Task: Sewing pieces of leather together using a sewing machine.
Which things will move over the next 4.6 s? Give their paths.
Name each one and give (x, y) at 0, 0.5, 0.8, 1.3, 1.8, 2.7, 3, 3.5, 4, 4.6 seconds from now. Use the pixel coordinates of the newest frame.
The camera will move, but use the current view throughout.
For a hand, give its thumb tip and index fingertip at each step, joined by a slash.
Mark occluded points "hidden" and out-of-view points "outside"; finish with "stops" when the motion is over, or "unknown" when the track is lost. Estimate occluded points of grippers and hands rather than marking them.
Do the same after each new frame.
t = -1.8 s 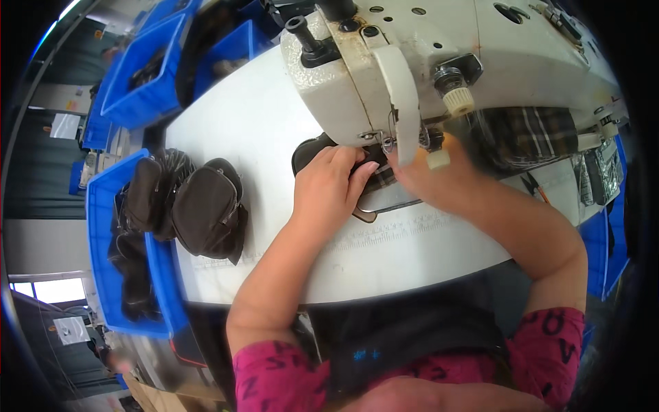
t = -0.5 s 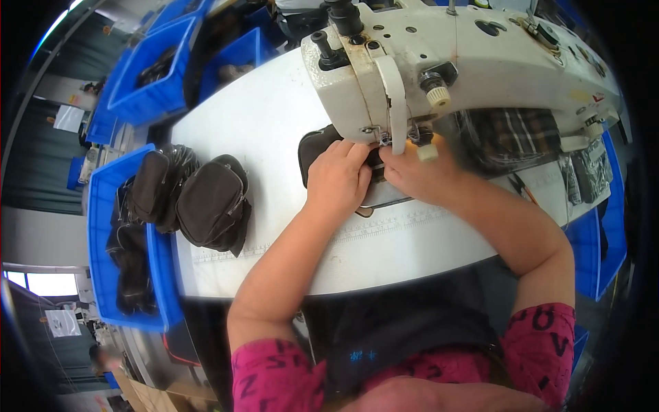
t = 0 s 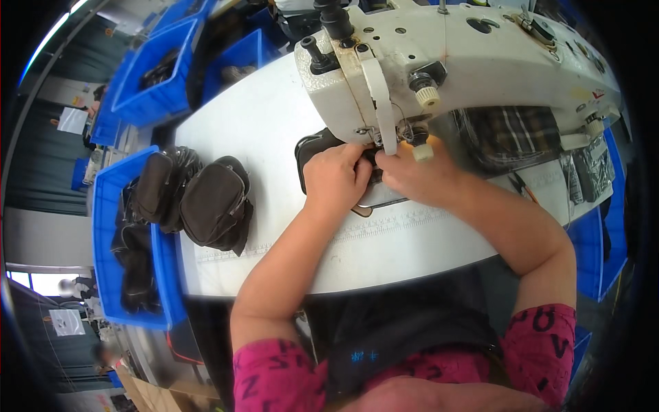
left hand: (365, 162)/(366, 153) (363, 164)/(364, 148) (365, 164)/(371, 151) (368, 163)/(368, 152) (376, 166)/(374, 152) (370, 166)/(376, 155) (365, 172)/(369, 160) (365, 178)/(373, 168) (369, 176)/(378, 167) (365, 170)/(371, 158)
right hand: (390, 168)/(389, 165) (391, 162)/(389, 158) (393, 162)/(390, 158) (391, 166)/(386, 160) (395, 158)/(401, 156) (393, 165)/(395, 162) (401, 188)/(396, 177) (398, 208)/(398, 201) (401, 204)/(397, 196) (398, 196)/(394, 187)

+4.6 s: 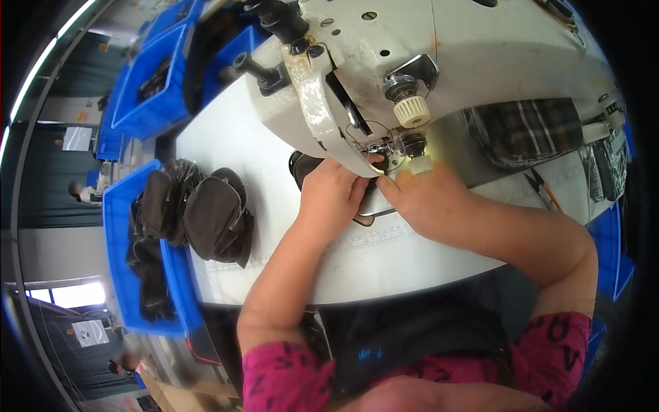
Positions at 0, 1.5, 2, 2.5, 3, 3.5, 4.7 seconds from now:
dark leather zippered pouch piece: (334, 173) (331, 176) (328, 175) (332, 179) (337, 181) (349, 193) (354, 200)
left hand: (366, 172)/(370, 159) (367, 166)/(370, 155) (362, 167)/(369, 155) (368, 169)/(371, 157) (371, 177)/(368, 154) (357, 203)/(362, 178) (364, 172)/(378, 155)
right hand: (403, 197)/(398, 188) (405, 193)/(389, 171) (402, 191)/(382, 166) (404, 189)/(398, 181) (409, 187)/(397, 174) (405, 204)/(395, 190) (410, 222)/(405, 202)

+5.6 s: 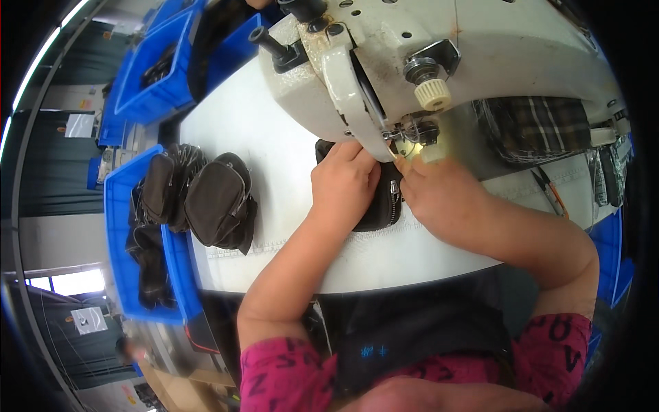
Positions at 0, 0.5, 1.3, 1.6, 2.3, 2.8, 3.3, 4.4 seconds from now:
dark leather zippered pouch piece: (364, 187) (363, 185) (363, 177) (364, 182) (361, 181) (356, 169) stops
left hand: (371, 161)/(379, 148) (372, 200)/(375, 156) (372, 204)/(390, 170) (368, 208)/(387, 181) (386, 203)/(397, 179) (382, 185)/(388, 162) (366, 164)/(363, 149) (381, 172)/(384, 162)
right hand: (423, 202)/(420, 195) (408, 206)/(410, 191) (411, 224)/(413, 218) (413, 230)/(408, 209) (421, 234)/(412, 210) (423, 218)/(412, 192) (422, 210)/(413, 186) (419, 214)/(408, 191)

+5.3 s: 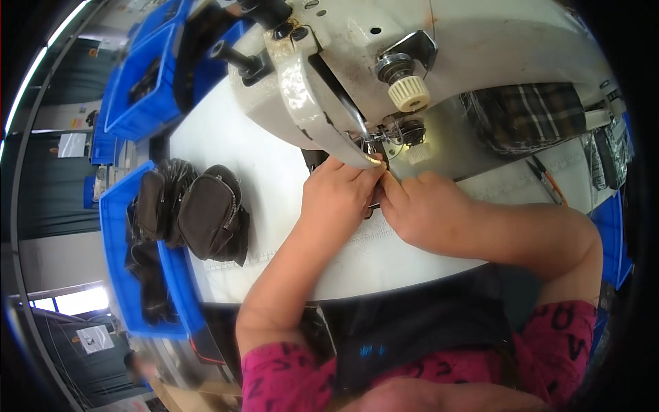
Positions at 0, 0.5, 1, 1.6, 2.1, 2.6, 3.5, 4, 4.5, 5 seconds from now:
dark leather zippered pouch piece: (345, 170) (347, 170) (340, 166) (335, 165) (329, 166) (330, 164) (334, 153) (324, 150) (331, 167) (331, 169)
left hand: (367, 182)/(379, 167) (366, 182)/(378, 160) (364, 182)/(376, 158) (368, 176)/(371, 163) (363, 162)/(365, 146) (337, 161)/(355, 149) (365, 172)/(372, 155) (367, 174)/(376, 157) (359, 166)/(364, 156) (360, 174)/(372, 161)
right hand: (406, 212)/(399, 195) (404, 210)/(398, 193) (402, 203)/(399, 190) (400, 205)/(396, 192) (400, 201)/(391, 185) (385, 224)/(369, 194) (408, 212)/(380, 185) (391, 226)/(373, 198) (382, 221)/(373, 198) (387, 216)/(376, 200)

